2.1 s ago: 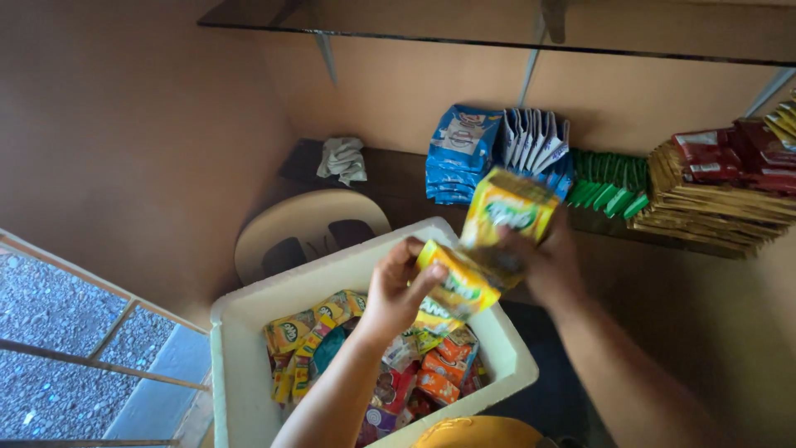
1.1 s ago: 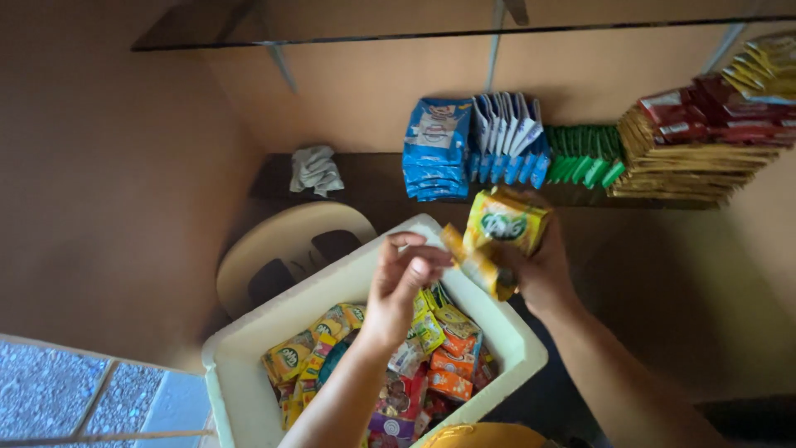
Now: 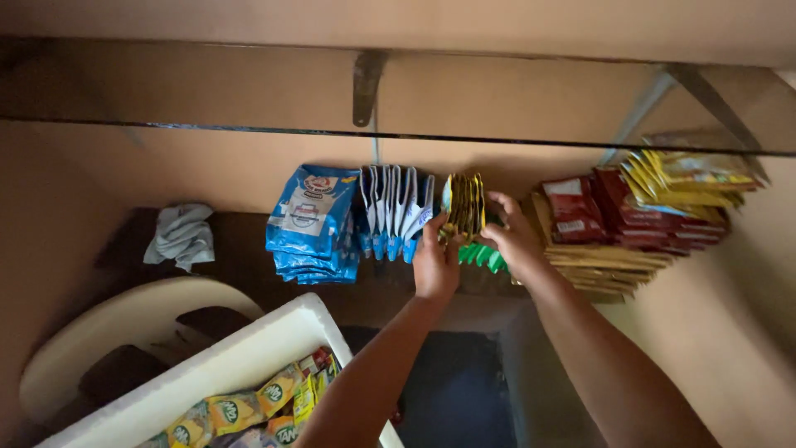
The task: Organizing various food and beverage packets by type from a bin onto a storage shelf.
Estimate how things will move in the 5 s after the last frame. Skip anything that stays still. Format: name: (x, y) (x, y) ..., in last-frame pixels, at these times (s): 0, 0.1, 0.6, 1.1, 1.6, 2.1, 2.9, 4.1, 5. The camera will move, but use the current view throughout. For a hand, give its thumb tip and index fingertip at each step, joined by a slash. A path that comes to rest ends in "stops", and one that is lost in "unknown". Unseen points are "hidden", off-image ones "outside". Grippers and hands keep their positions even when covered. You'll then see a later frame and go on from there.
yellow Tang sachet strip: (464, 205) (458, 203) (446, 198) (447, 199) (439, 191) stops
yellow Tang sachet strip: (234, 409) (234, 409) (234, 409) (234, 409) (234, 409) (266, 367) (250, 381) (344, 263) (332, 308)
left hand: (457, 238)/(444, 218) (452, 229)/(439, 210) (433, 222)/(423, 201) (433, 236)/(420, 205) (357, 339)/(355, 329) (249, 405)/(235, 386) (206, 403)/(212, 380) outside/(193, 429) outside/(205, 435)
right hand: (483, 231)/(487, 195) (476, 225)/(478, 194) (454, 230)/(467, 187) (456, 235)/(477, 190) (359, 333)/(347, 309) outside/(282, 429) (293, 424)/(294, 375) (365, 303)/(359, 261) (305, 316)/(295, 289)

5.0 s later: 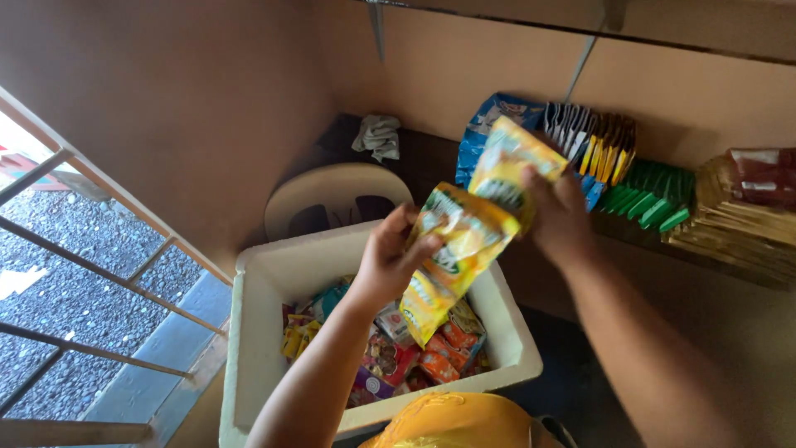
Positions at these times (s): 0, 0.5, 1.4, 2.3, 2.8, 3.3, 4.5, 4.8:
yellow Tang sachet strip: (479, 224) (487, 223) (475, 232) (494, 255) (627, 231) (661, 160) (671, 147) (671, 147)
left hand: (437, 240)/(432, 233) (447, 214)/(435, 209) (456, 195)/(437, 188) (494, 230)/(470, 217) (605, 277)/(611, 246) (640, 193)/(623, 169) (623, 207)/(620, 203) (516, 262)/(515, 253)
right hand: (527, 170)/(511, 160) (499, 191)/(514, 159) (476, 229)/(512, 186) (495, 270)/(538, 235) (636, 230)/(646, 219) (656, 202)/(687, 162) (630, 205)/(643, 171) (519, 251)/(511, 236)

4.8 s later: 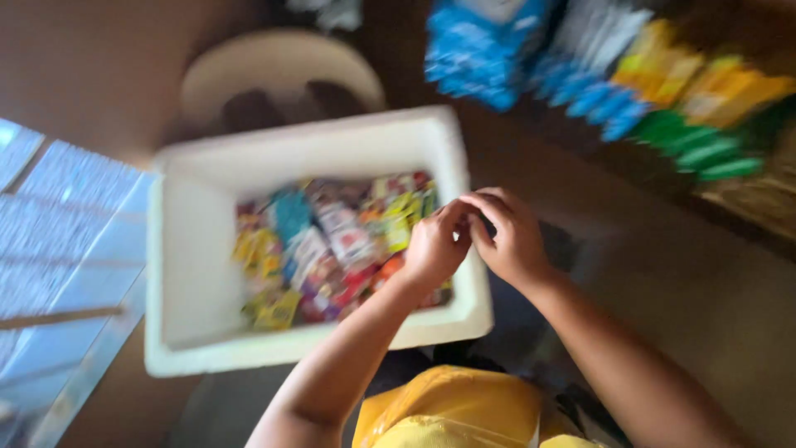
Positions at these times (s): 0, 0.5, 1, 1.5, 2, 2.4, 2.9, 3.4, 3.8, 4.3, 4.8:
single orange Tang packet: (363, 226) (363, 226) (363, 226) (363, 226) (363, 226) (363, 226) (363, 226) (363, 226) (390, 238) (363, 264) (337, 263)
yellow Magic Sarap sachet strip: (274, 309) (274, 309) (274, 309) (274, 309) (274, 309) (274, 309) (262, 305) (279, 323) (268, 285) stops
narrow yellow strip of seasoning cubes: (257, 253) (256, 253) (273, 273) (288, 274) (303, 206) (309, 221) stops
clear pack of white sachets: (345, 233) (345, 233) (345, 233) (345, 233) (345, 233) (345, 233) (345, 233) (345, 233) (338, 226) (325, 232) (330, 250)
Curly Tops chocolate pack: (317, 274) (317, 274) (317, 274) (317, 274) (317, 274) (317, 274) (317, 274) (317, 274) (317, 274) (332, 293) (326, 295)
orange sachet strip: (387, 293) (387, 293) (387, 293) (387, 293) (387, 293) (408, 279) (408, 275) (401, 272) stops
yellow-green seasoning sachet strip: (400, 218) (400, 218) (400, 218) (400, 218) (400, 218) (400, 218) (397, 205) (391, 195) stops
left hand: (470, 223)/(471, 211) (289, 264)/(275, 251) (319, 300)/(314, 288) (267, 233)/(249, 218) (303, 194)/(296, 171) (320, 279)/(326, 263) (302, 329)/(315, 316) (296, 312)/(311, 294) (380, 242)/(382, 236) (359, 265)/(374, 251) (327, 288)/(342, 284)
right hand: (472, 217)/(466, 196) (363, 293)/(355, 265) (363, 316)/(357, 293) (390, 261)/(390, 243) (368, 258)/(368, 238) (411, 263)/(418, 245) (401, 253)/(416, 231) (362, 292)/(362, 274) (424, 291)/(436, 296) (404, 293)/(410, 281) (350, 317)/(354, 263)

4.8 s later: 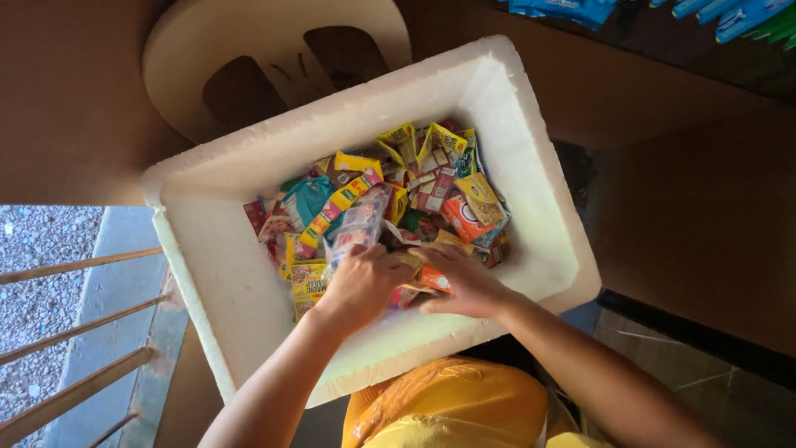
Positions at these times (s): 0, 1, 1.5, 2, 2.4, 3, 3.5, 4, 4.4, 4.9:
single orange Tang packet: (408, 264) (666, 170) outside outside outside stops
yellow Magic Sarap sachet strip: (308, 286) (308, 286) (308, 286) (308, 286) (308, 286) (340, 273) (350, 248) (452, 343) (620, 298) (555, 284)
left hand: (394, 286)/(409, 278) (610, 136)/(613, 115) outside outside (689, 136)/(701, 117) (339, 273)/(307, 252) (354, 261)/(321, 216) (445, 259)/(462, 194) outside (598, 247)/(638, 221)
right hand: (423, 309)/(413, 250) (664, 195)/(660, 185) outside outside (758, 132)/(793, 85) (413, 310)/(404, 295) (419, 274)/(413, 246) (527, 217)/(576, 143) (555, 262)/(533, 178) (638, 251)/(558, 189)

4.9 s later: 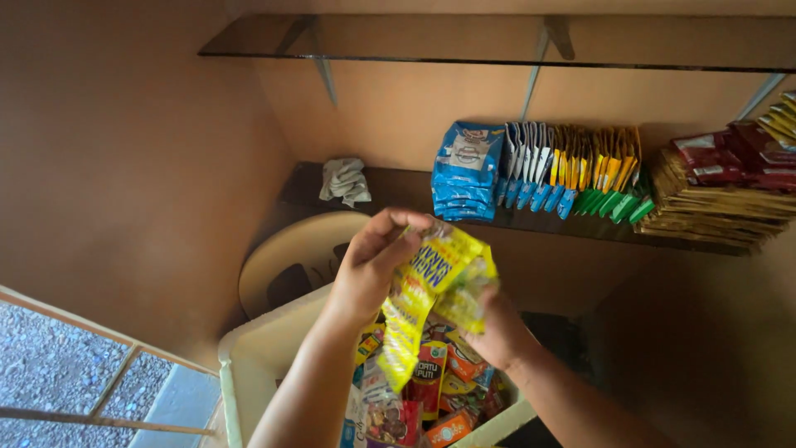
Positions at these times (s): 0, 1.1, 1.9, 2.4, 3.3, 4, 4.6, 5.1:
yellow Magic Sarap sachet strip: (433, 284) (439, 272) (459, 279) (503, 263) (636, 211) outside outside outside
left hand: (419, 238)/(428, 227) (441, 272)/(423, 258) (454, 276)/(450, 271) (461, 315)/(454, 304) (593, 239)/(581, 214) outside outside (795, 89)/outside
right hand: (489, 281)/(452, 267) (513, 256)/(461, 223) (504, 254)/(493, 224) (518, 242)/(537, 214) (624, 214)/(623, 181) outside outside outside

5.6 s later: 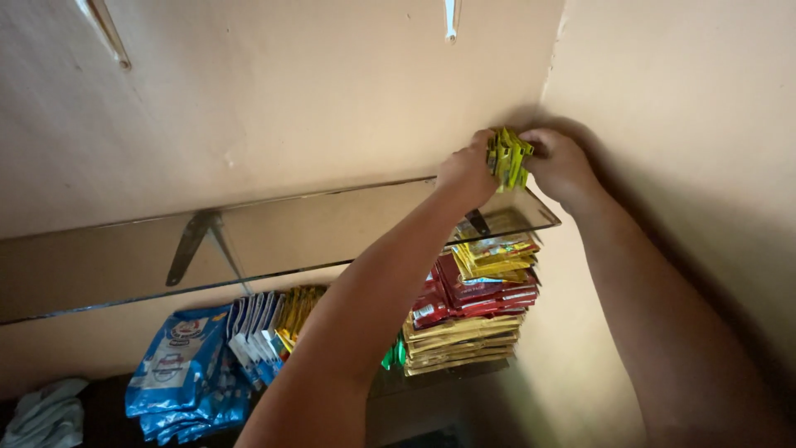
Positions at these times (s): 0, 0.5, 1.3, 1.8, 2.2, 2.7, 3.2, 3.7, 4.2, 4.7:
yellow Magic Sarap sachet strip: (510, 158) (519, 155) (454, 164) (426, 160) (431, 154) (433, 168) hidden hidden hidden hidden
left hand: (496, 180)/(489, 130) (508, 169)/(499, 127) (447, 184)/(438, 137) (415, 178)/(393, 129) (411, 179)/(367, 127) (371, 238)/(345, 189) outside outside outside outside
right hand: (520, 158)/(520, 140) (523, 156)/(521, 137) (470, 174)/(471, 144) (449, 176)/(448, 149) (451, 167)/(451, 136) (479, 186)/(489, 150) outside outside outside outside

